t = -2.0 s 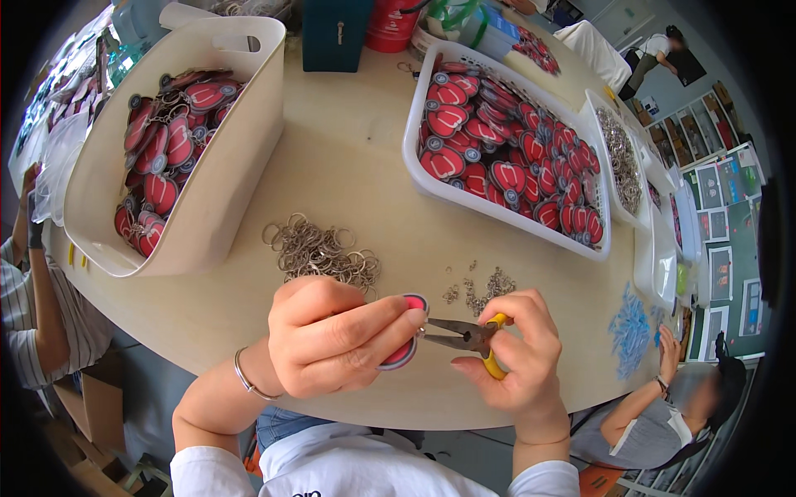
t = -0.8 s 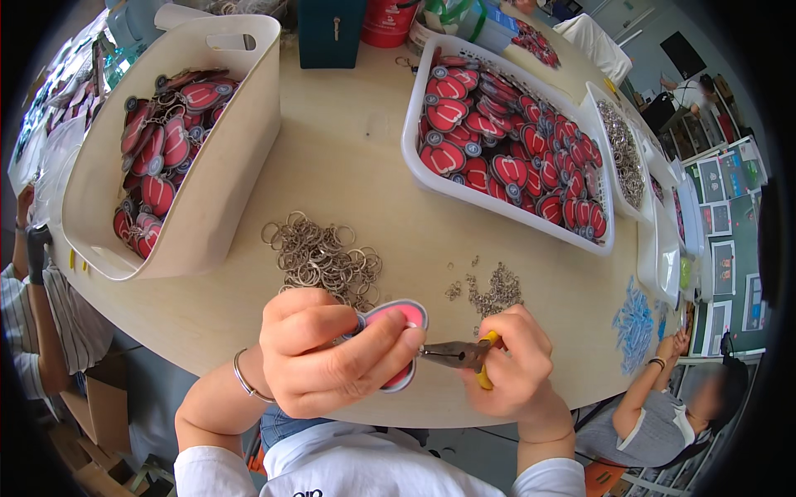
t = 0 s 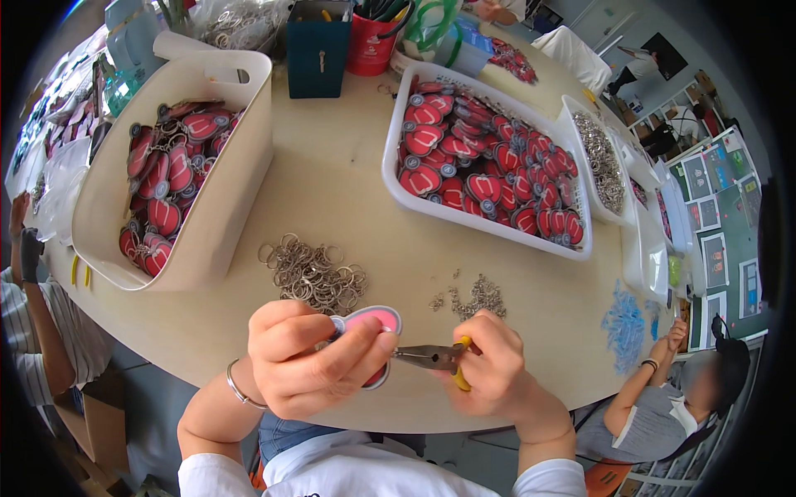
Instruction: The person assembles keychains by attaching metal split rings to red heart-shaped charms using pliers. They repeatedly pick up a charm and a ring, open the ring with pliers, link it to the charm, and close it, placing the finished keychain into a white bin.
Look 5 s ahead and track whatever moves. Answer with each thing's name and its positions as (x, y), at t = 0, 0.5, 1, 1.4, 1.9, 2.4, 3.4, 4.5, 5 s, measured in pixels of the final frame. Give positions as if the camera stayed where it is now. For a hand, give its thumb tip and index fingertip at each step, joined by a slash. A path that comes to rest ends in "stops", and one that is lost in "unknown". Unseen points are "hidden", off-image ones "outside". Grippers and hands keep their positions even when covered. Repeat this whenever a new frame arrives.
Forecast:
yellow-handled pliers: (449, 359) (502, 167) (518, 233) (358, 337) (348, 343) (441, 282) (420, 269) (414, 236) (489, 256)
red heart charm: hidden hidden (432, 269) (264, 234) (277, 235) (345, 276) (378, 324) (343, 307) (364, 325)
left hand: (358, 339)/(386, 336) (153, 87)/(151, 61) (442, 293)/(430, 248) (275, 217)/(283, 220) (287, 220)/(293, 222) (363, 280)/(363, 273) (392, 328)/(389, 319) (358, 300)/(360, 287) (368, 320)/(376, 305)
right hand: (433, 368)/(460, 363) (476, 209)/(500, 181) (460, 251)/(469, 253) (372, 344)/(382, 340) (371, 346)/(370, 344) (408, 322)/(415, 313) (409, 315)/(417, 304) (404, 266)/(420, 259) (415, 296)/(430, 289)

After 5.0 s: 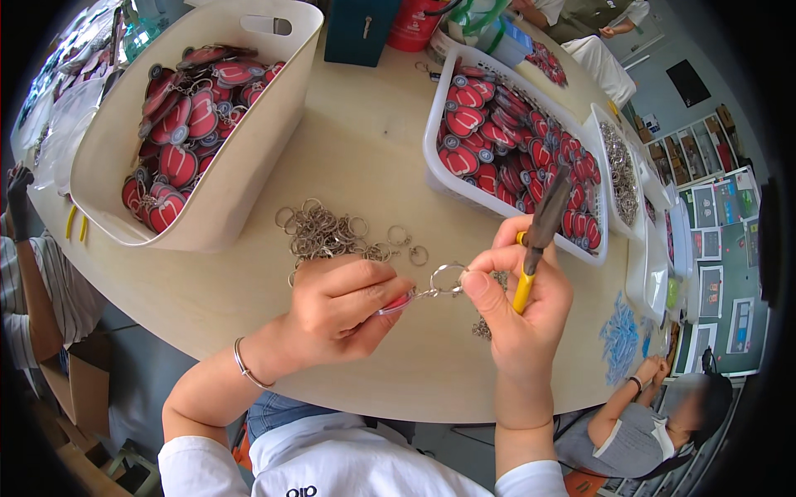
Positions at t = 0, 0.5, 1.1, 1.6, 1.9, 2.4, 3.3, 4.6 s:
yellow-handled pliers: (536, 246) (539, 250) (549, 253) (551, 258) (551, 277) (473, 334) (453, 350) (452, 352)
red heart charm: (391, 304) (391, 317) (393, 321) (394, 322) (384, 329) (384, 334) stops
metal split ring with chain: (448, 280) (443, 287) (451, 286) (449, 293) (467, 308) hidden hidden hidden
left hand: (394, 299)/(407, 284) (393, 311)/(410, 293) (391, 317)/(412, 296) (389, 319)/(413, 296) (375, 322)/(404, 294) (368, 323)/(402, 302) (363, 328)/(398, 311) (363, 328)/(393, 308)
right hand: (457, 278)/(470, 273) (452, 288)/(466, 280) (460, 285)/(472, 279) (459, 295)/(473, 287) (464, 315)/(484, 300) (452, 353)/(482, 347) (427, 362)/(451, 357) (433, 368)/(457, 366)

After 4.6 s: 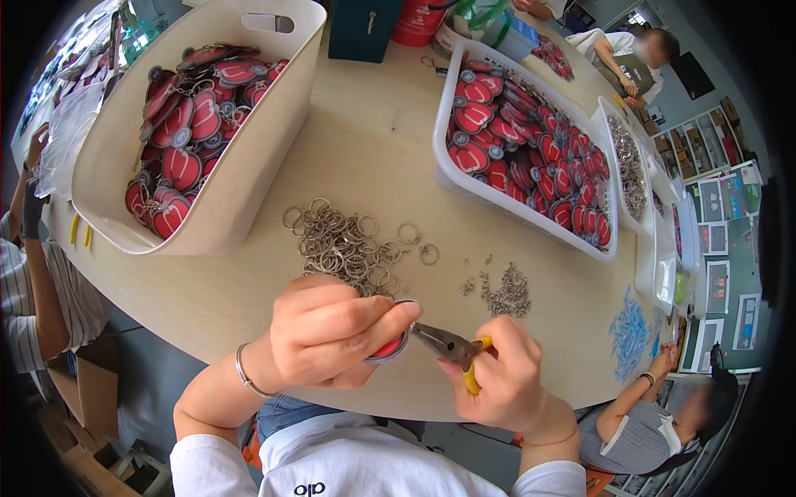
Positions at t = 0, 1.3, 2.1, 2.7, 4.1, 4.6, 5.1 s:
yellow-handled pliers: (464, 353) (555, 250) (597, 239) (437, 261) (479, 236) (473, 225) (456, 229)
red heart charm: (391, 338) (283, 284) hidden hidden hidden hidden hidden
red heart charm: hidden hidden (524, 222) (369, 205) (418, 283) (388, 257) (408, 274)
metal split ring with chain: hidden hidden hidden hidden hidden (432, 258) (459, 276)
left hand: (375, 330)/(405, 311) (314, 271)/(322, 242) (398, 224)/(408, 130) (381, 192)/(386, 198) (429, 292)/(427, 275) (409, 259)/(414, 243) (414, 275)/(428, 257)
right hand: (445, 369)/(469, 367) (516, 260)/(535, 259) (548, 230)/(548, 226) (427, 293)/(436, 283) (452, 279)/(465, 268) (437, 257)/(451, 242) (434, 267)/(449, 255)

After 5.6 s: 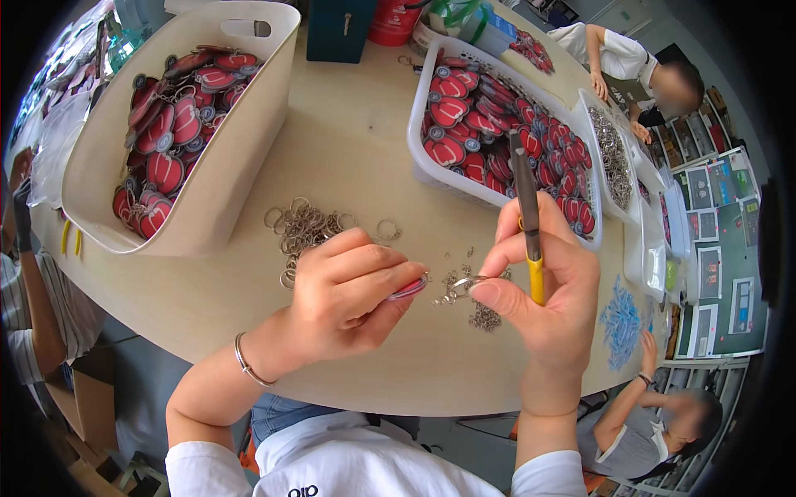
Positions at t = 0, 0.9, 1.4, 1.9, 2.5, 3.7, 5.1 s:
yellow-handled pliers: (531, 230) (535, 214) (539, 214) (568, 266) (482, 324) (464, 338) (457, 351)
red heart charm: (404, 290) (416, 303) (416, 310) (405, 301) (398, 322) (393, 330) (380, 340)
metal split ring with chain: (466, 285) (463, 272) (462, 275) (487, 313) hidden hidden hidden
left hand: (401, 290)/(420, 270) (418, 303)/(426, 287) (417, 308)/(431, 292) (406, 297)/(425, 279) (378, 313)/(420, 287) (371, 314)/(417, 296) (371, 324)/(415, 305)
right hand: (464, 292)/(488, 273) (461, 276)/(487, 260) (458, 277)/(484, 264) (481, 331)/(505, 293) (447, 349)/(487, 336) (427, 356)/(459, 349) (427, 358)/(464, 361)

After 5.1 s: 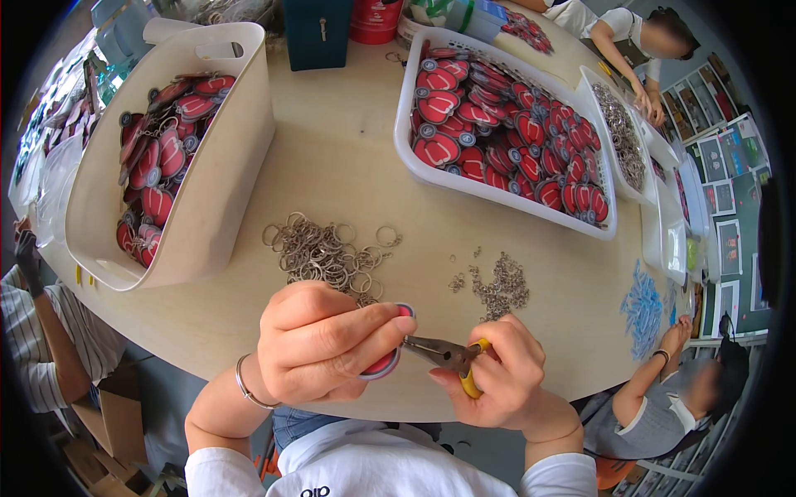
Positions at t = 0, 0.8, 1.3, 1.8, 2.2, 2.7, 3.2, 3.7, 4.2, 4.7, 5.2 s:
yellow-handled pliers: (463, 359) (465, 355) (463, 346) (469, 349) (494, 257) (438, 136) (518, 173) (457, 230) (494, 263) (494, 299) (500, 300)
red heart charm: (383, 352) (382, 346) (383, 346) (386, 345) (251, 288) (165, 123) stops
red heart charm: hidden hidden hidden hidden hidden hidden (465, 175) (398, 256) (422, 300) (423, 307) (403, 312)
left hand: (367, 340)/(406, 321) (369, 337)/(407, 321) (371, 335)/(407, 318) (371, 338)/(407, 321) (254, 274)/(264, 245) (149, 110)/(136, 74) (408, 228)/(396, 197) (408, 257)/(409, 259) (432, 293)/(431, 296) (428, 294)/(433, 305) (428, 321)/(423, 314)
right hand: (432, 368)/(470, 370) (440, 370)/(469, 363) (441, 368)/(468, 355) (446, 370)/(476, 362) (462, 287)/(488, 271) (455, 145)/(456, 145) (482, 191)/(490, 185) (456, 256)/(461, 247) (442, 286)/(452, 272) (449, 291)/(457, 291) (441, 313)/(451, 301)

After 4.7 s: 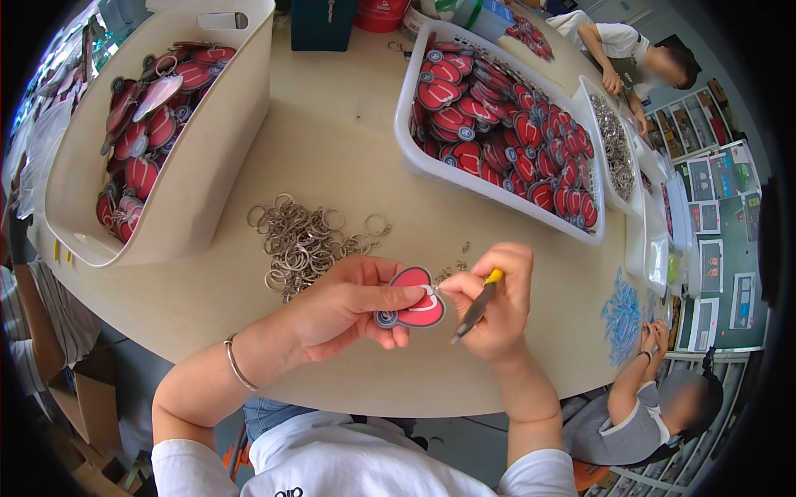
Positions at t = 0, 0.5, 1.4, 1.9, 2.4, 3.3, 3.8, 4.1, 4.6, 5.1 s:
yellow-handled pliers: (485, 296) (492, 297) (481, 290) (405, 206) (374, 187) (395, 201) (499, 245) (496, 263) (504, 251) (508, 241)
red heart charm: (413, 299) (392, 304) (412, 324) (309, 230) (329, 264) (326, 231) (390, 293) (394, 300) (395, 307) (400, 314)
metal split ring with chain: hidden hidden hidden hidden hidden hidden (446, 276) (444, 300) (453, 289) (457, 276)
left hand: (420, 287)/(423, 298) (418, 314)/(413, 307) (409, 322)/(418, 308) (338, 226)/(329, 213) (352, 257)/(348, 242) (351, 232)/(345, 218) (396, 289)/(402, 276) (398, 297)/(404, 281) (398, 301)/(409, 285) (389, 303)/(407, 288)
right hand: (439, 284)/(448, 285) (431, 307)/(443, 295) (435, 316)/(450, 308) (401, 239)/(407, 222) (372, 227)/(383, 212) (394, 235)/(408, 219) (438, 286)/(452, 275) (429, 315)/(444, 300) (434, 305)/(448, 291) (442, 292)/(456, 280)

